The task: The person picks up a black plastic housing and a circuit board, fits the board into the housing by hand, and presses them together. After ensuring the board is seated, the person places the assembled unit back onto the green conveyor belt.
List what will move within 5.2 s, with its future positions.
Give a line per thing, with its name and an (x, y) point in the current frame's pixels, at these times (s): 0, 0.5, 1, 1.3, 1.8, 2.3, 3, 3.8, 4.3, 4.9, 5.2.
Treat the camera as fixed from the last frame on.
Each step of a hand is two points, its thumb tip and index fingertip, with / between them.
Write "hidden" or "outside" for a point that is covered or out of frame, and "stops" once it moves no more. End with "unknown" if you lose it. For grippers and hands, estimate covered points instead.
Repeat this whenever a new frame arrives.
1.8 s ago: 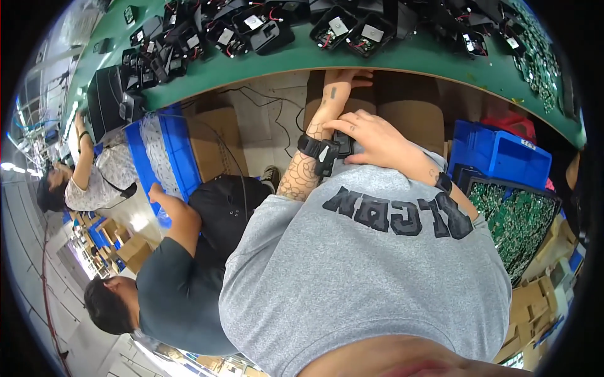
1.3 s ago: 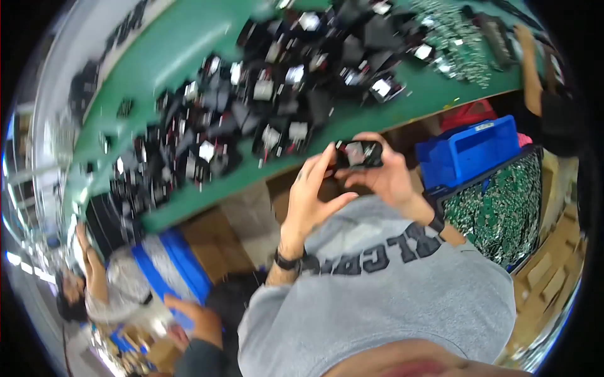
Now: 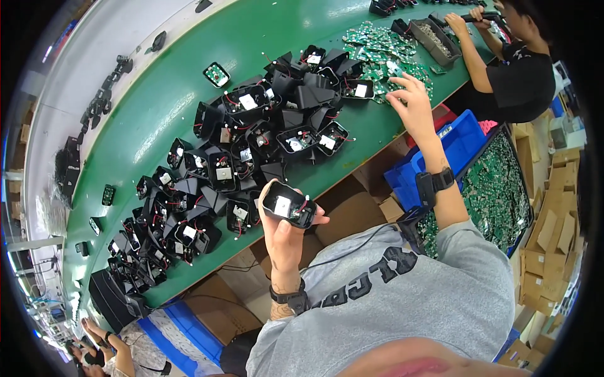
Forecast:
black plastic housing: (289, 205) (290, 206) (278, 205) (284, 202) (293, 204) (287, 207) (287, 215) (303, 219) (297, 216) (303, 201) (303, 203)
green circuit board: hidden (409, 100) (325, 176) (305, 198) (302, 200) (297, 199) (300, 197) (314, 196) (311, 201) (306, 204) (305, 205)
left hand: (286, 222)/(269, 181) (293, 219)/(272, 184) (308, 212)/(271, 187) (309, 212)/(275, 187) (311, 207)/(285, 180) (308, 206)/(287, 186) (306, 202)/(286, 192) (320, 205)/(306, 195) (321, 207)/(299, 189) (312, 205)/(302, 177) (308, 209)/(299, 178)
right hand: (389, 100)/(393, 95) (406, 98)/(405, 97) (346, 171)/(339, 170) (331, 193)/(330, 188) (329, 202)/(322, 195) (327, 195)/(324, 190) (323, 199)/(324, 192) (328, 203)/(330, 201) (330, 200)/(330, 192) (325, 204)/(324, 191) (328, 207)/(329, 187)

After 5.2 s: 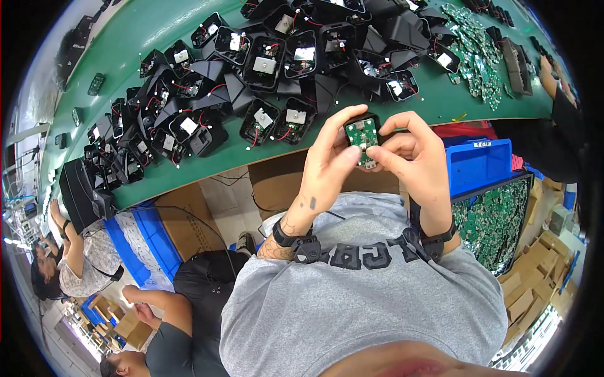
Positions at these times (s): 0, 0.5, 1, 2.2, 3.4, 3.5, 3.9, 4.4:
black plastic housing: (362, 138) (367, 135) (373, 139) (173, 16) (173, 11) stops
green circuit board: (363, 140) (372, 138) (372, 139) (174, 15) (172, 10) stops
black plastic housing: hidden hidden hidden hidden (332, 0) outside (397, 149) (366, 138)
green circuit board: hidden hidden hidden hidden (456, 75) (451, 75) (432, 140) (406, 150)
left hand: (354, 146)/(358, 107) (365, 149)/(350, 98) (372, 154)/(371, 118) (175, 17)/(162, 14) (343, 24)/outside (343, 6)/outside (373, 162)/(379, 131) (370, 155)/(348, 101)
right hand: (374, 153)/(383, 132) (386, 144)/(389, 105) (371, 147)/(369, 110) (467, 89)/(474, 85) (464, 89)/(460, 76) (461, 91)/(457, 78) (431, 127)/(435, 123) (424, 142)/(423, 132)

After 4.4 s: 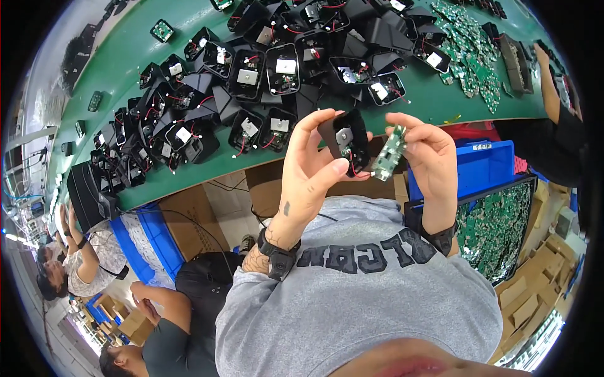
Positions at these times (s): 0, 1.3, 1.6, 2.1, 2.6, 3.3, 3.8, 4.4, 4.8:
black plastic housing: (345, 141) (355, 141) (355, 141) (354, 140) (351, 138) (359, 135) (345, 130) (340, 138) (338, 142)
green circuit board: (390, 153) (378, 162) (372, 155) (362, 139) (358, 136) (363, 141) (358, 143) (355, 136) (362, 136)
left hand: (348, 159)/(329, 106) (356, 158)/(342, 112) (360, 154)/(348, 115) (370, 164)/(350, 112) (365, 161)/(348, 111) (358, 160)/(356, 116) (354, 147)/(338, 108) (351, 144)/(332, 113) (355, 146)/(334, 123)
right hand: (409, 144)/(407, 133) (389, 142)/(389, 131) (386, 139)/(389, 130) (372, 155)/(373, 140) (362, 154)/(365, 146) (373, 154)/(379, 151) (373, 150)/(375, 138) (368, 148)/(373, 141) (362, 152)/(365, 147)

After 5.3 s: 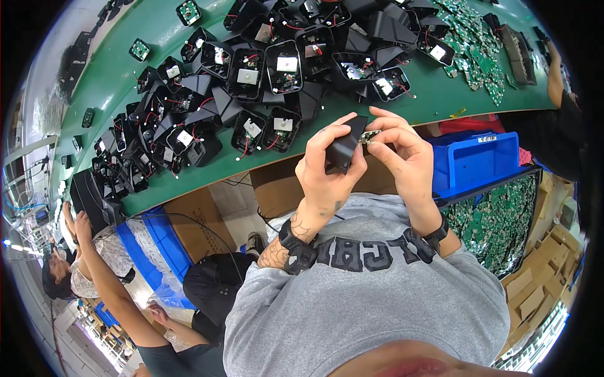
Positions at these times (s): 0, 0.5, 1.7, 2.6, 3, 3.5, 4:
black plastic housing: (344, 145) (349, 146) (348, 148) (356, 135) (360, 132) (370, 133) (362, 137)
left hand: (362, 149)/(342, 124) (366, 152)/(346, 127) (361, 159)/(345, 122) (348, 145)/(348, 105) (365, 150)/(346, 101) (370, 152)/(354, 100) (376, 166)/(353, 103)
right hand: (371, 149)/(372, 147) (372, 150)/(374, 146) (381, 135)/(378, 125) (369, 145)/(374, 134) (378, 145)/(382, 127) (374, 145)/(370, 104) (384, 148)/(389, 137)

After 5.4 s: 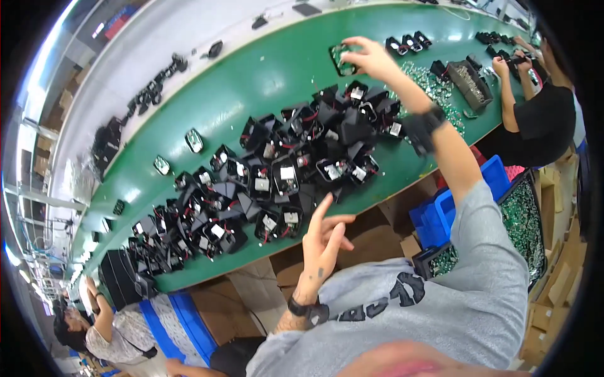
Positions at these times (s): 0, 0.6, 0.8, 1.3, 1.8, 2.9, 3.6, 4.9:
black plastic housing: (344, 59) (340, 56) (362, 58) stops
black plastic housing: hidden hidden (336, 99) (350, 220) (334, 221) (325, 214) (344, 216) (358, 221)
green circuit board: hidden hidden hidden hidden hidden (445, 88) (380, 218) (367, 226)
left hand: (342, 228)/(321, 197) (313, 239)/(316, 226) (314, 234)/(288, 198) (336, 215)/(338, 201) (331, 222)/(318, 197) (322, 217)/(310, 193) (335, 218)/(335, 196) (352, 224)/(354, 205)
right hand: (343, 64)/(341, 50) (345, 61)/(344, 47) (334, 122)/(339, 83) (367, 233)/(372, 225) (424, 118)/(429, 110) (444, 97)/(443, 88) (381, 218)/(374, 183) (372, 207)/(361, 167)

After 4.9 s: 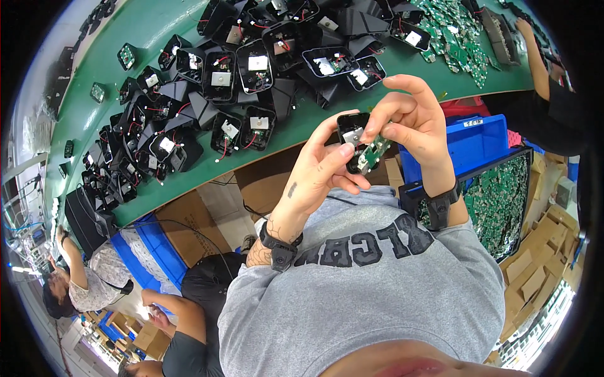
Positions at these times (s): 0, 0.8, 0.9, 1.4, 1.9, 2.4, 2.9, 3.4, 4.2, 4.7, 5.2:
black plastic housing: (356, 139) (358, 144) (357, 144) (347, 136) (338, 131) (316, 120) (304, 119) (287, 113) (291, 116) (295, 120) (307, 123)
green circuit board: (374, 153) (366, 154) (365, 154) (352, 142) (353, 133) (334, 119) (324, 112) (307, 104) (315, 107) (326, 106) (341, 108)
left hand: (350, 144)/(351, 116) (348, 148)/(349, 118) (347, 148)/(349, 118) (354, 155)/(342, 114) (349, 154)/(331, 107) (334, 140)/(301, 98) (327, 136)/(285, 97) (314, 122)/(260, 93) (316, 127)/(281, 100) (315, 131)/(290, 108) (322, 133)/(304, 108)
right hand: (385, 129)/(379, 70) (370, 134)/(359, 83) (371, 136)/(359, 85) (369, 150)/(363, 136) (416, 104)/(416, 96) (348, 130)/(342, 121) (341, 134)/(337, 126) (321, 122)/(312, 121) (321, 121)/(312, 128) (332, 123)/(320, 125) (343, 120)/(332, 126)

